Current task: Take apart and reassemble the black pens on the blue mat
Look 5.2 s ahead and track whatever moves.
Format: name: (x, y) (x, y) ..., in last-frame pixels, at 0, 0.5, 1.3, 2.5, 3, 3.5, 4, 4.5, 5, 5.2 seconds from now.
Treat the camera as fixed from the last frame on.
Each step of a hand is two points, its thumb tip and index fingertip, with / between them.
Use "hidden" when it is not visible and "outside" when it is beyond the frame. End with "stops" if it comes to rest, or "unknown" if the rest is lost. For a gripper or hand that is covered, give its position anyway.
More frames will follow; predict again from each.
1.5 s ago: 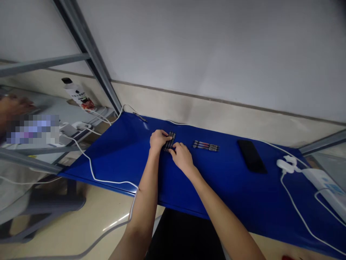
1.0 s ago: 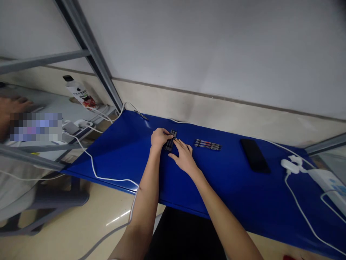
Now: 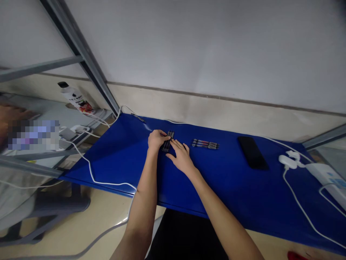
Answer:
left hand: (170, 138)/(166, 136) (170, 137)/(166, 136) (169, 135)/(166, 136) (173, 139)/(166, 136) (170, 131)/(165, 134) (206, 151)/(203, 146) (207, 150)/(206, 148) stops
right hand: (168, 153)/(169, 141) (168, 154)/(167, 143) (174, 150)/(173, 139) (221, 146)/(218, 142) (215, 150)/(212, 145) (213, 152)/(212, 151) (213, 152)/(208, 149) (216, 148)/(213, 152) (215, 150)/(218, 139) (216, 148)/(217, 140)

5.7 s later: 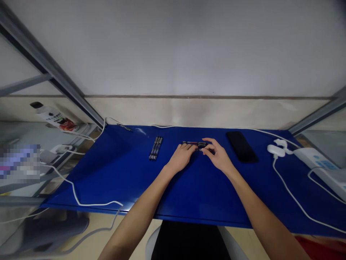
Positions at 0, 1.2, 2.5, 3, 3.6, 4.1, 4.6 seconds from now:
left hand: (194, 151)/(198, 150) (196, 151)/(193, 152) (198, 151)/(193, 154) (192, 144)/(189, 152) stops
right hand: (204, 149)/(203, 140) (206, 147)/(203, 142) (203, 149)/(202, 155) (208, 145)/(207, 153) (206, 146)/(205, 149) (207, 146)/(206, 149) (207, 145)/(206, 152)

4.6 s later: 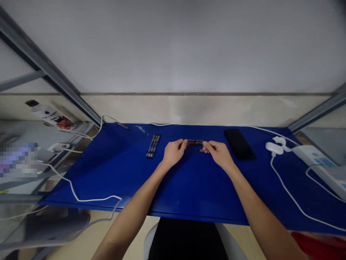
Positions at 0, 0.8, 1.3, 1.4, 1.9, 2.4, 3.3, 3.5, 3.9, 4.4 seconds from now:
left hand: (186, 140)/(185, 149) (187, 141)/(185, 150) (190, 144)/(186, 151) (195, 150)/(189, 154) (193, 146)/(188, 149) (192, 145)/(188, 146) (193, 147)/(189, 150) (196, 150)/(190, 150) (193, 149)/(192, 150) (197, 153)/(195, 151)
right hand: (204, 142)/(203, 150) (204, 143)/(203, 150) (202, 145)/(202, 147) (199, 147)/(199, 150) (202, 148)/(203, 149) (206, 144)/(205, 142) (209, 141)/(206, 139) (201, 146)/(199, 144) (198, 148)/(198, 152) (199, 147)/(203, 158)

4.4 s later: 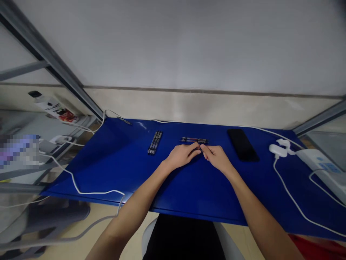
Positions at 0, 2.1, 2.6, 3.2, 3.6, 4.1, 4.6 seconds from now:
black pen: (197, 149) (195, 145) (195, 145) (188, 141) (195, 139) (203, 154) (204, 154)
left hand: (200, 152)/(197, 150) (197, 148)/(195, 147) (197, 148)/(195, 146) (185, 132)/(186, 138) (194, 139)/(194, 144) (204, 149)/(204, 162) (204, 148)/(206, 160)

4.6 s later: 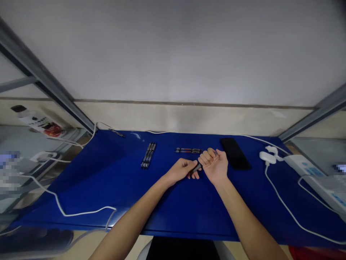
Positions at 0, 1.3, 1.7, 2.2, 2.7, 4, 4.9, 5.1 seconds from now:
left hand: (199, 160)/(201, 172) (190, 152)/(202, 168) (190, 151)/(201, 169) (189, 151)/(201, 168) (189, 151)/(202, 168) (185, 150)/(201, 168) stops

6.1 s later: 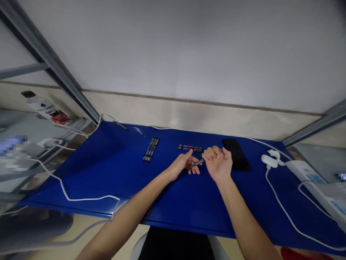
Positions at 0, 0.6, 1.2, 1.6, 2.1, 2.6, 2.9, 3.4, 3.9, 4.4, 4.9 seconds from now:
black pen: (201, 161) (200, 149) (185, 146) (180, 144) (175, 140) (162, 145) (159, 151) (158, 151) (156, 149) stops
left hand: (193, 148)/(202, 166) (193, 150)/(193, 152) (187, 145)/(188, 145) (183, 142)/(183, 144) (178, 140)/(176, 140) (157, 134)/(156, 137) (155, 143)/(150, 141) (155, 148)/(150, 144) stops
right hand: (222, 147)/(221, 156) (219, 143)/(208, 147) (184, 160)/(183, 171) (184, 161)/(182, 164) (174, 154)/(173, 155) (161, 153)/(161, 159) (157, 158)/(157, 164) (156, 159)/(156, 162) (154, 161)/(155, 162) (154, 161)/(154, 161) (153, 161)/(152, 155)

